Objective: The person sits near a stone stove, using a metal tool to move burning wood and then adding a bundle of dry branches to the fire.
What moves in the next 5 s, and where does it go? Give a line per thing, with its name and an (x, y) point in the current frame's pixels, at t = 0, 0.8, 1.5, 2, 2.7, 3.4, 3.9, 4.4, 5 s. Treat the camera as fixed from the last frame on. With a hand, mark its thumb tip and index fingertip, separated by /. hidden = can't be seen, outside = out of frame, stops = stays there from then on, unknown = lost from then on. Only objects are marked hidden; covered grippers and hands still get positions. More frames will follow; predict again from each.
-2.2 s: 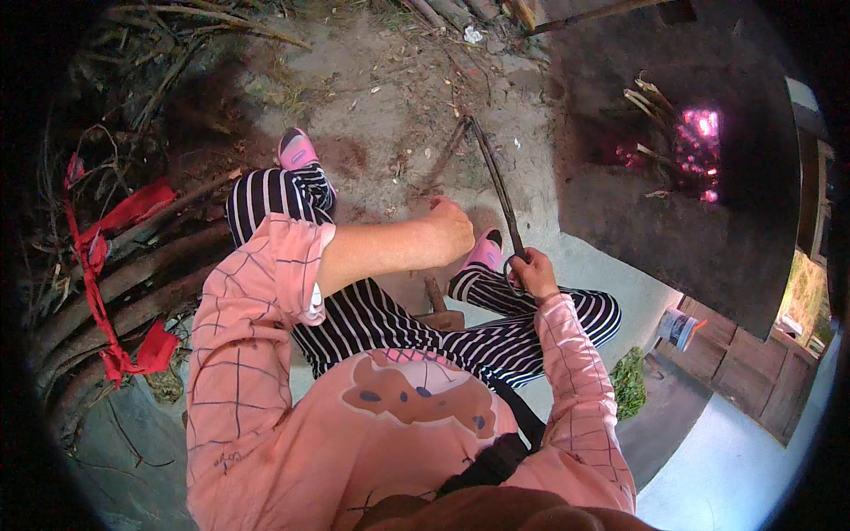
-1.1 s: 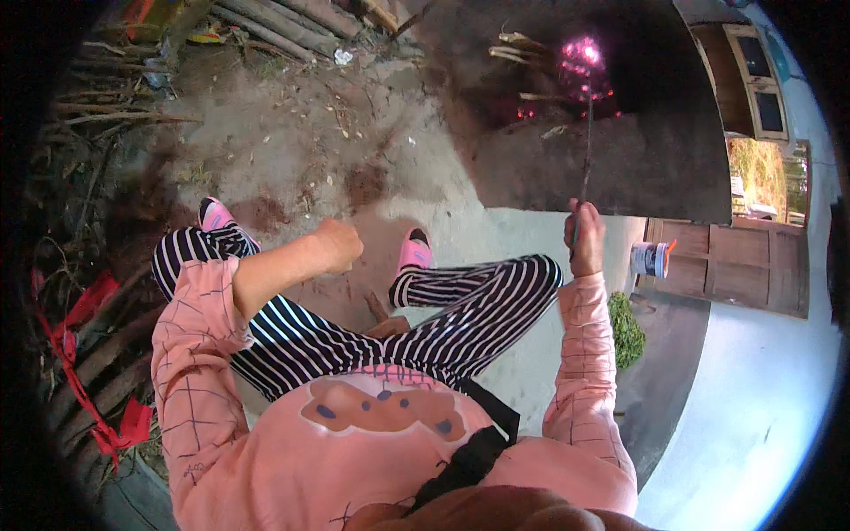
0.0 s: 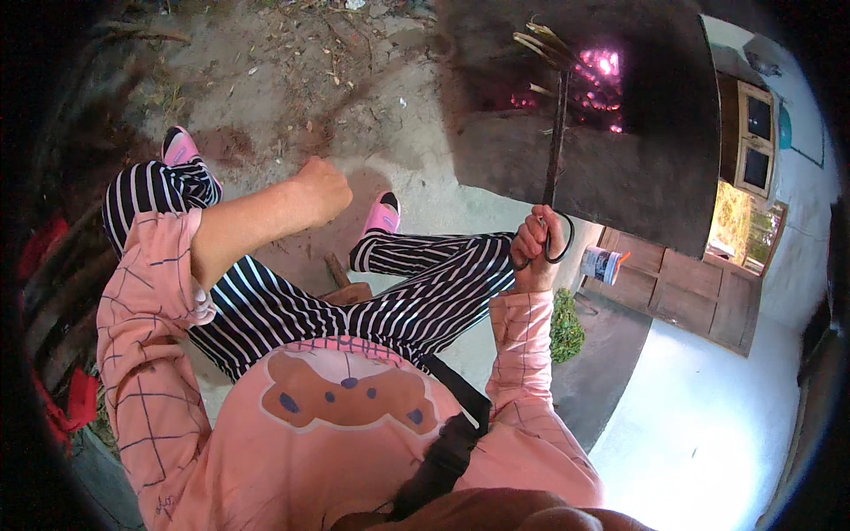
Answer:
long black metal fire tongs: (555, 153) (557, 140) (596, 127) (595, 131) (439, 173) (366, 16) (368, 22) (370, 82) (347, 69)
left hand: (322, 218)/(320, 204) (345, 216)/(343, 209) (350, 206)/(348, 197) (350, 197)/(349, 192) (333, 202)/(336, 196) (358, 93)/(350, 76) (340, 94)/(333, 77) (318, 140)/(306, 123) (341, 156)/(330, 137)
right hand: (553, 209)/(540, 211) (548, 197)/(543, 213) (578, 150)/(574, 165) (588, 149)/(577, 155) (479, 245)/(472, 249) (403, 58)/(424, 40) (401, 59)/(418, 56) (454, 158)/(468, 156) (393, 139)/(413, 127)

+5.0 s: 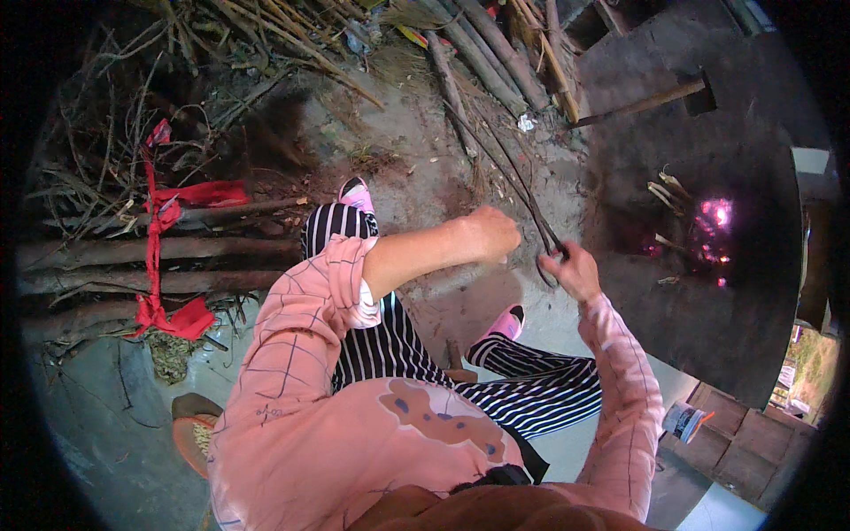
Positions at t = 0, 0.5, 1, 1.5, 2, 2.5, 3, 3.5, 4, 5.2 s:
long black metal fire tongs: (518, 192) (490, 136) (498, 124) (515, 178) (504, 142) (528, 141) (551, 246) (565, 249) (565, 226) (574, 241)
thick gray wooden log: (452, 93) (451, 88) (449, 77) (459, 95) (458, 97) (453, 92) (462, 101) (462, 101) (444, 94) (495, 211)
left hand: (500, 264)/(495, 246) (498, 225)/(491, 209) (488, 216)/(483, 199) (482, 266)/(478, 248) (490, 256)/(490, 248) (504, 208)/(495, 193) (467, 138)/(460, 134) (465, 176)/(458, 178) (469, 147)/(452, 149) (490, 238)/(486, 242)
right hand: (541, 262)/(557, 256) (509, 175)/(518, 172) (528, 178)/(530, 183) (545, 237)/(550, 243) (525, 173)/(533, 177) (562, 203)/(572, 210) (572, 292)/(563, 302) (607, 279)/(592, 287) (622, 265)/(605, 289) (617, 251)/(598, 270)

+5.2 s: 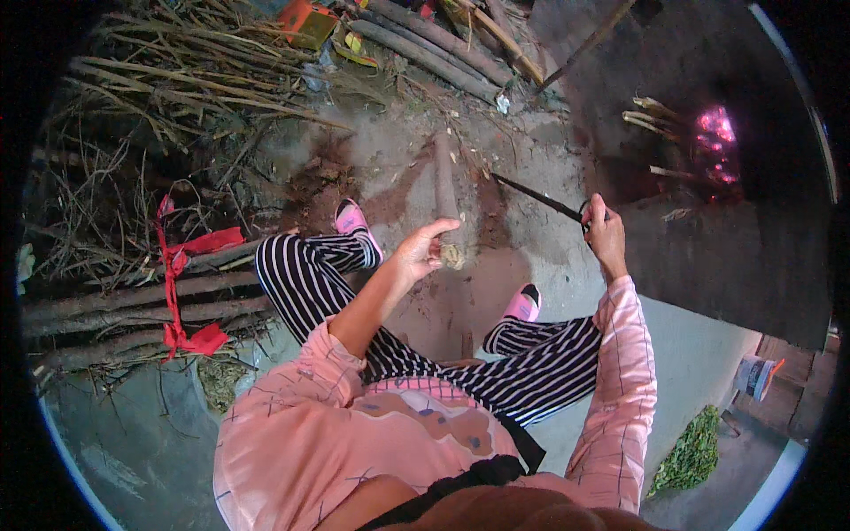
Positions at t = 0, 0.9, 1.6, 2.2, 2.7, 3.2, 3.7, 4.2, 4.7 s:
long black metal fire tongs: (547, 200) (527, 206) (520, 180) (578, 237) (590, 202) (560, 191) (567, 194) (576, 206) (582, 205)
thick gray wooden log: (446, 192) (437, 197) (530, 185) (559, 152) (567, 118) (609, 130) (658, 157) (690, 176) (700, 197)
left hand: (450, 220)/(452, 225) (403, 242)/(407, 220) (403, 216)/(445, 164) (483, 192)/(514, 150) (567, 158)/(574, 156) (622, 156)/(613, 157) (675, 172)/(668, 171) (691, 197)/(686, 196) (698, 230)/(686, 221)
right hand: (597, 196)/(587, 224) (559, 211)/(557, 242) (609, 196)/(587, 234) (601, 197)/(582, 235) stops

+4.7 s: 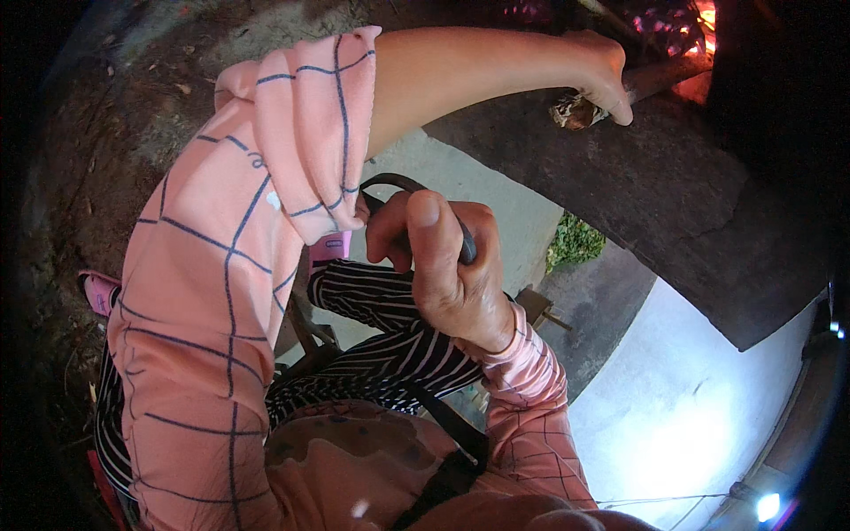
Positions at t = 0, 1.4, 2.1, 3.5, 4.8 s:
long black metal fire tongs: (376, 199) (298, 203) (341, 332) (506, 170) (537, 146)
thick gray wooden log: (640, 84) (645, 122) (645, 122) (645, 122) (656, 83)
left hand: (620, 129)/(591, 89) (245, 236)/(244, 232) (167, 349)/(163, 327) (164, 245)/(153, 244) (607, 10)/outside
right hand: (426, 194)/(386, 253) (410, 187)/(340, 204) (425, 378)/(429, 364) (616, 173)/(605, 158) (638, 88)/(616, 71)

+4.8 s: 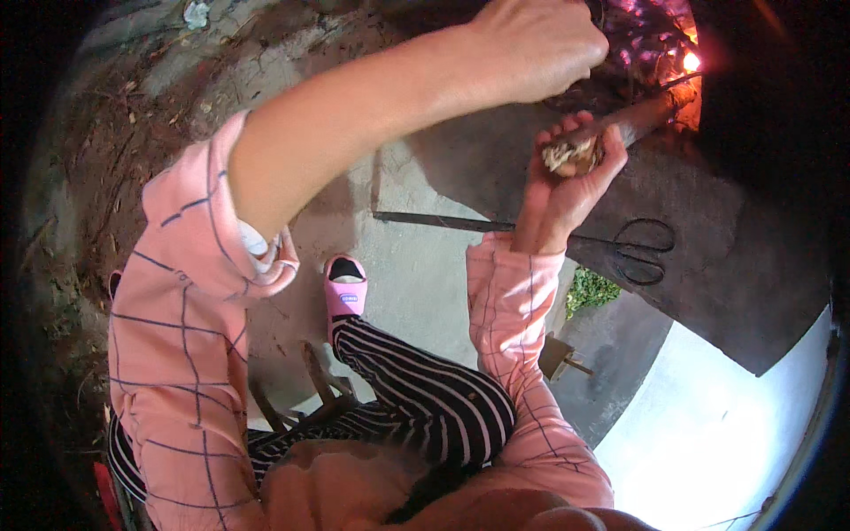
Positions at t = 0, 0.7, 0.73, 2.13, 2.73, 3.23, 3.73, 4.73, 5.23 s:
long black metal fire tongs: (505, 227) (505, 227) (505, 227) (505, 227) (505, 227) (505, 227) (505, 227) (505, 227) (492, 213)
thick gray wooden log: (624, 127) (615, 133) (615, 130) (624, 122) (600, 126) (601, 124) (602, 127) (612, 204) (571, 191)
thin wooden stick: hidden hidden hidden (591, 111) (586, 115) (559, 134) (559, 134) hidden hidden
left hand: (568, 53)/(552, 45) (576, 104)/(558, 94) (576, 103)/(558, 95) (560, 147)/(545, 139) (565, 153)/(541, 145) (502, 147)/(489, 153) (397, 205)/(390, 211) (301, 435)/(283, 444) (184, 345)/(161, 336)
right hand: (616, 133)/(591, 118) (634, 161)/(599, 128) (635, 160)/(598, 126) (654, 159)/(610, 127) (592, 151)/(584, 135) (618, 158)/(585, 122) (621, 173)/(575, 126) (603, 138)/(558, 148) (593, 212)/(585, 195)

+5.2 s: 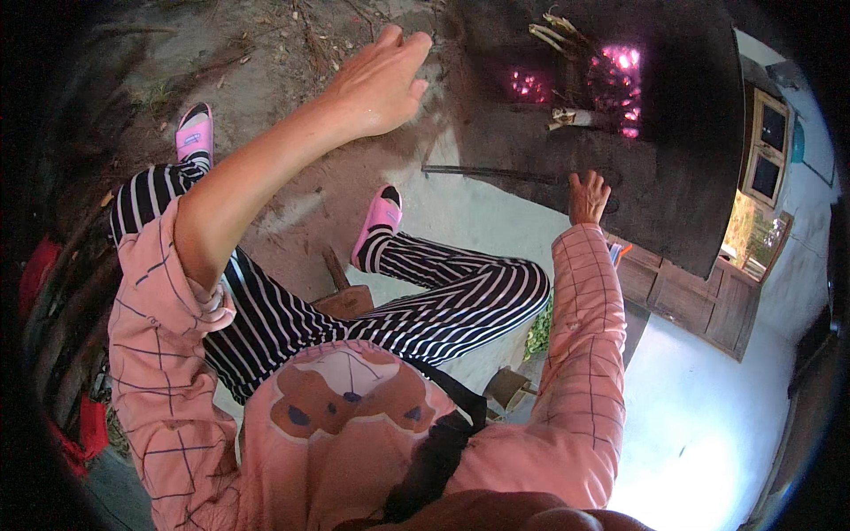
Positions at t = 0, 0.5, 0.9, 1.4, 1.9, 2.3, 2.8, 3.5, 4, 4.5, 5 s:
long black metal fire tongs: (518, 175) (488, 213) (582, 217) (622, 162) (619, 145) (614, 143) (615, 132) (602, 128) (600, 131) hidden hidden
left hand: (421, 77)/(405, 64) (447, 49)/(399, 69) (450, 49)/(409, 68) (464, 37)/(427, 41) (495, 49)/(470, 51) (492, 55)/(470, 58) (487, 68)/(469, 68) (480, 85)/(457, 74) (459, 83)/(458, 78) (455, 93)/(460, 87) (470, 106)/(453, 94)
right hand: (580, 185)/(576, 174) (533, 242)/(530, 256) (582, 313)/(576, 308) (627, 211)/(616, 217) (626, 179)/(611, 185) (608, 165)/(602, 174) (621, 131)/(610, 133) (604, 126)/(590, 122) (594, 133)/(581, 133) unknown

